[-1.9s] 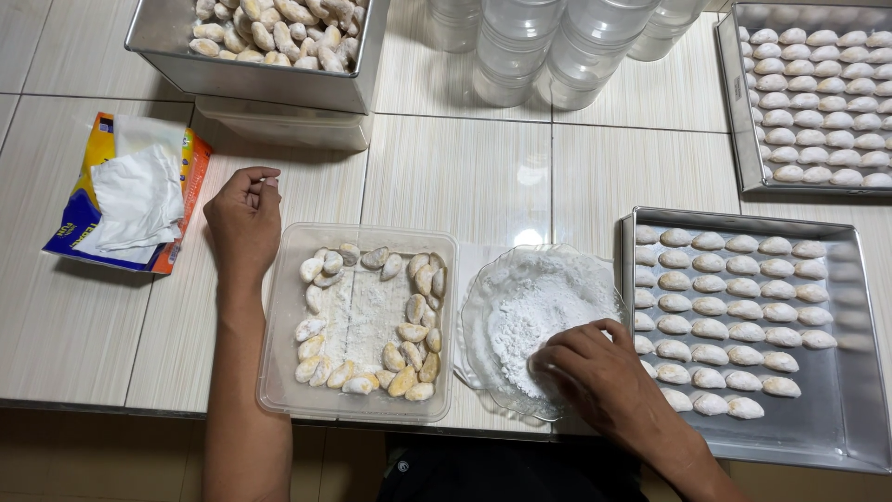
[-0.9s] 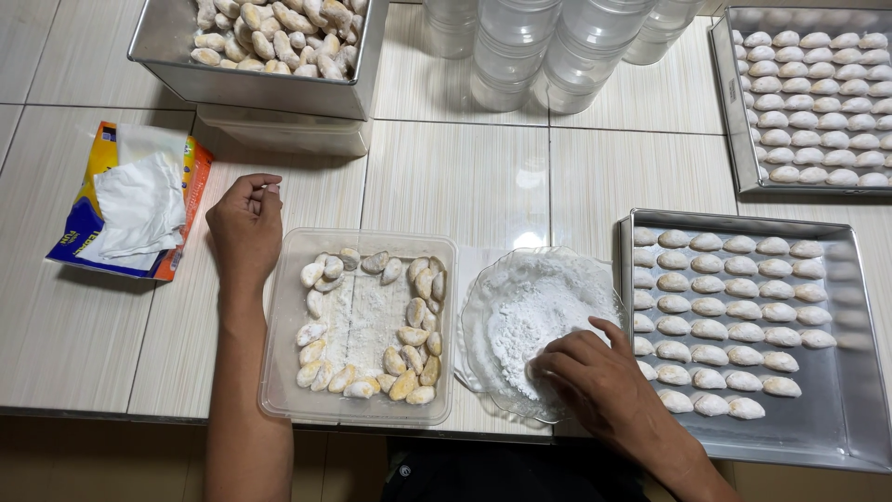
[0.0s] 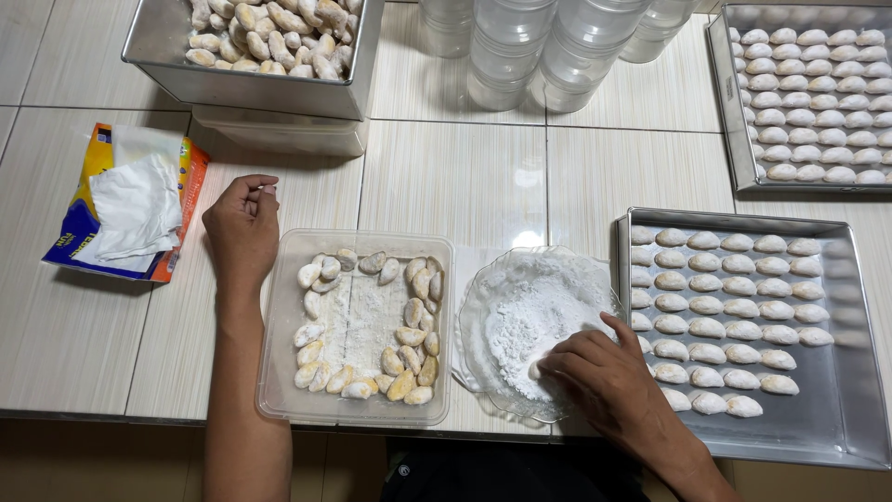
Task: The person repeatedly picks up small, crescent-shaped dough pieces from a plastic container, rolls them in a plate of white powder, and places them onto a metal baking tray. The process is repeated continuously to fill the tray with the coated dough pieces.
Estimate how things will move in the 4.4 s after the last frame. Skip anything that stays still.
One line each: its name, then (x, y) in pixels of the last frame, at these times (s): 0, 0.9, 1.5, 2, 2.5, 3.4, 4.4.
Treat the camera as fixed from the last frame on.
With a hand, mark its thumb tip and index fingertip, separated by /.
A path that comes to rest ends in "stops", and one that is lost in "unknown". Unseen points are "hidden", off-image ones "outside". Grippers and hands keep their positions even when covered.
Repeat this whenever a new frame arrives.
crescent-shaped dough piece: (535, 371) (544, 360) (545, 361) (547, 362) (552, 353) (546, 350) (558, 340)
right hand: (557, 374)/(541, 370) (578, 373)/(552, 357) (558, 368)/(553, 359) (567, 369)/(560, 361) (586, 366)/(554, 360) (585, 357)/(560, 347) (580, 341)/(569, 328)

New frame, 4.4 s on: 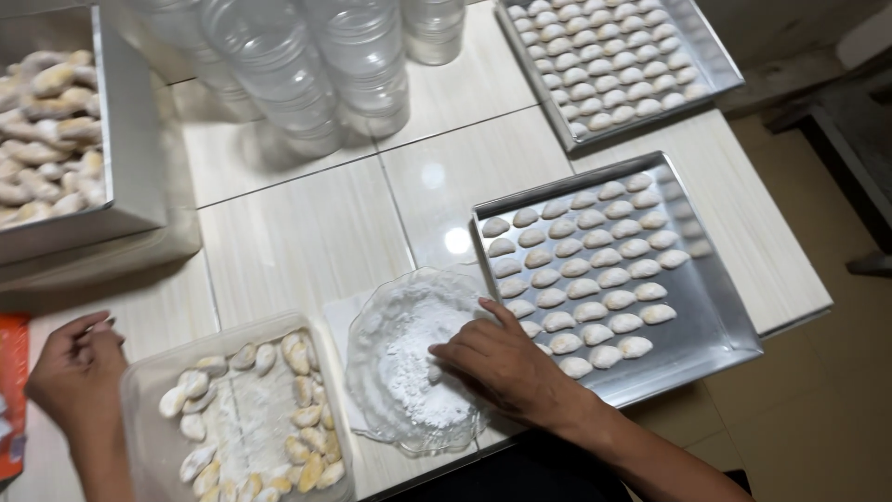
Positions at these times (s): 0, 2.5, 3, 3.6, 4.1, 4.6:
crescent-shaped dough piece: (435, 371) (663, 335) stops
right hand: (452, 366)/(438, 357) (677, 345)/(671, 328) (449, 383)/(453, 392) (440, 363)/(445, 357) (444, 350)/(423, 363) (350, 391)/(345, 395)

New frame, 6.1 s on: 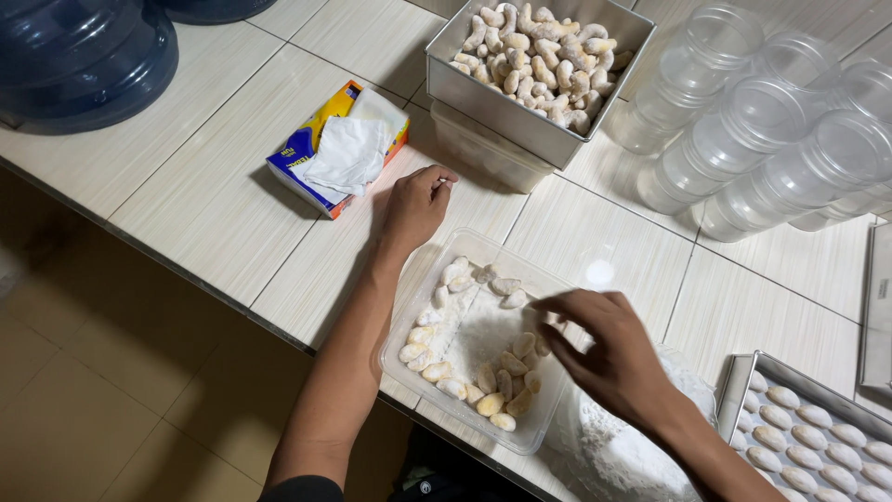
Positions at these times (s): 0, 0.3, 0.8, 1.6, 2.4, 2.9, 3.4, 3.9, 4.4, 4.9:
crescent-shaped dough piece: (534, 317) (657, 392) (649, 451) (633, 456) (629, 454) (634, 449) (631, 449) (637, 448) (645, 446) (645, 445)
right hand: (537, 331)/(529, 310) (667, 407)/(663, 392) (665, 478)/(665, 461) (648, 481)/(634, 462) (642, 478)/(630, 460) (641, 472)/(639, 461) (642, 478)/(635, 456) (641, 470)/(643, 457) (656, 468)/(643, 454) (654, 469)/(651, 458)

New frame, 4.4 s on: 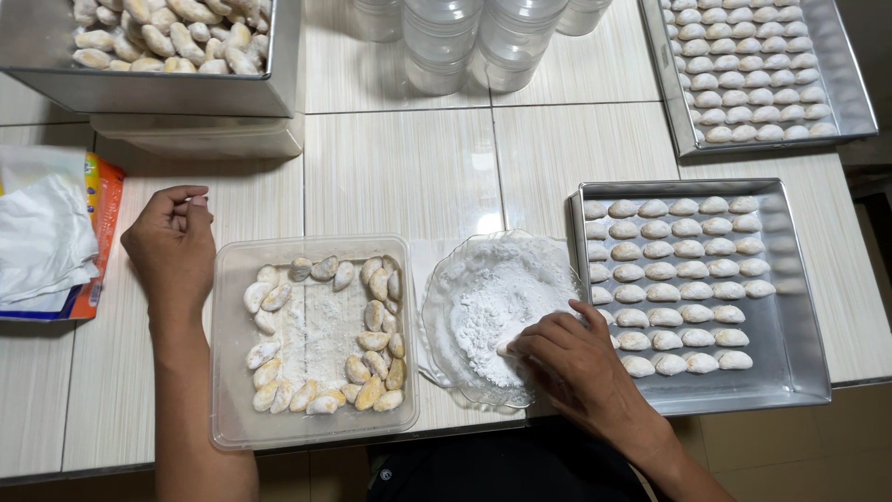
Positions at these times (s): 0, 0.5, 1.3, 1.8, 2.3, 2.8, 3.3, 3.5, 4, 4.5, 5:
crescent-shaped dough piece: (507, 349) (512, 343) (518, 339) (522, 329) (526, 330) (564, 331) (783, 309) (790, 312) (765, 309) (770, 310) (759, 322)
right hand: (523, 363)/(508, 357) (528, 359)/(521, 352) (548, 352)/(520, 342) (549, 343)/(527, 346) (536, 335)/(517, 324) (557, 340)/(546, 326) (763, 326)/(776, 300) (780, 327)/(781, 310) (772, 326)/(761, 308) (764, 327)/(764, 305) (513, 362)/(490, 364)

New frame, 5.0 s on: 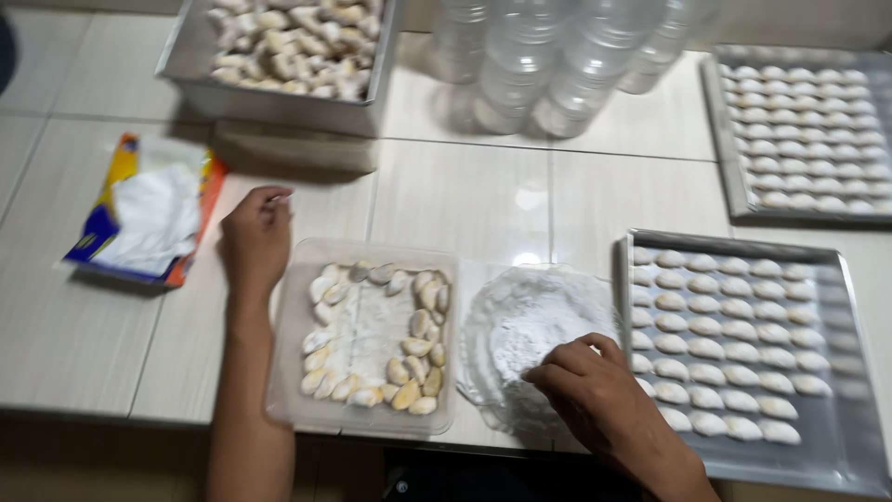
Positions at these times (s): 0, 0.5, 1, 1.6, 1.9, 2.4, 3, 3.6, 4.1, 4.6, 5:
crescent-shaped dough piece: (420, 323) (420, 323) (420, 323) (415, 327) (415, 326) (444, 328) (555, 383) (557, 365) (543, 381) stops
right hand: (549, 383)/(526, 381) (540, 371)/(537, 367) (469, 359)/(457, 352) (422, 326)/(425, 339) (423, 324)/(424, 335) (443, 348)/(432, 337) (565, 395)/(557, 392) (571, 381)/(560, 370) (560, 400)/(543, 386) (555, 395)/(543, 383) (558, 393)/(545, 380)

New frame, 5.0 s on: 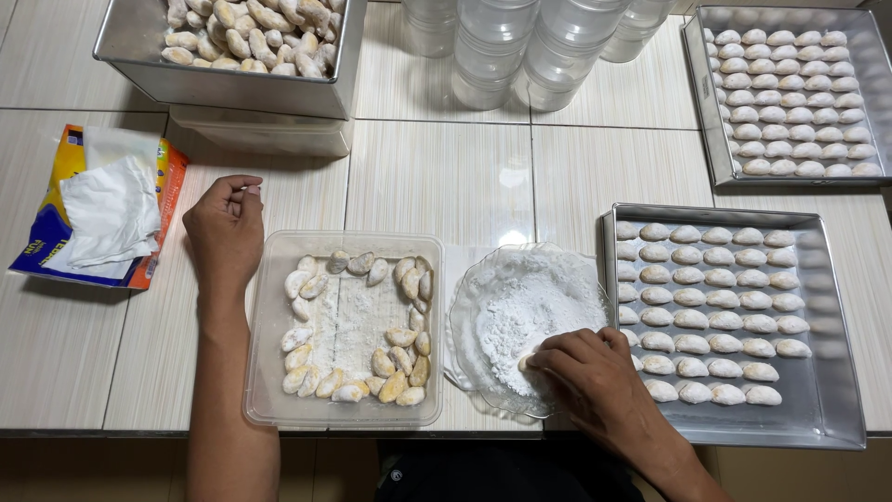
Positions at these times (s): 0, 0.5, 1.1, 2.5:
crescent-shaped dough piece: (527, 363) (526, 360) (527, 359) (543, 343)
right hand: (545, 377)/(531, 364) (538, 374)/(531, 364) (543, 377)/(533, 367) (575, 363)/(542, 359)

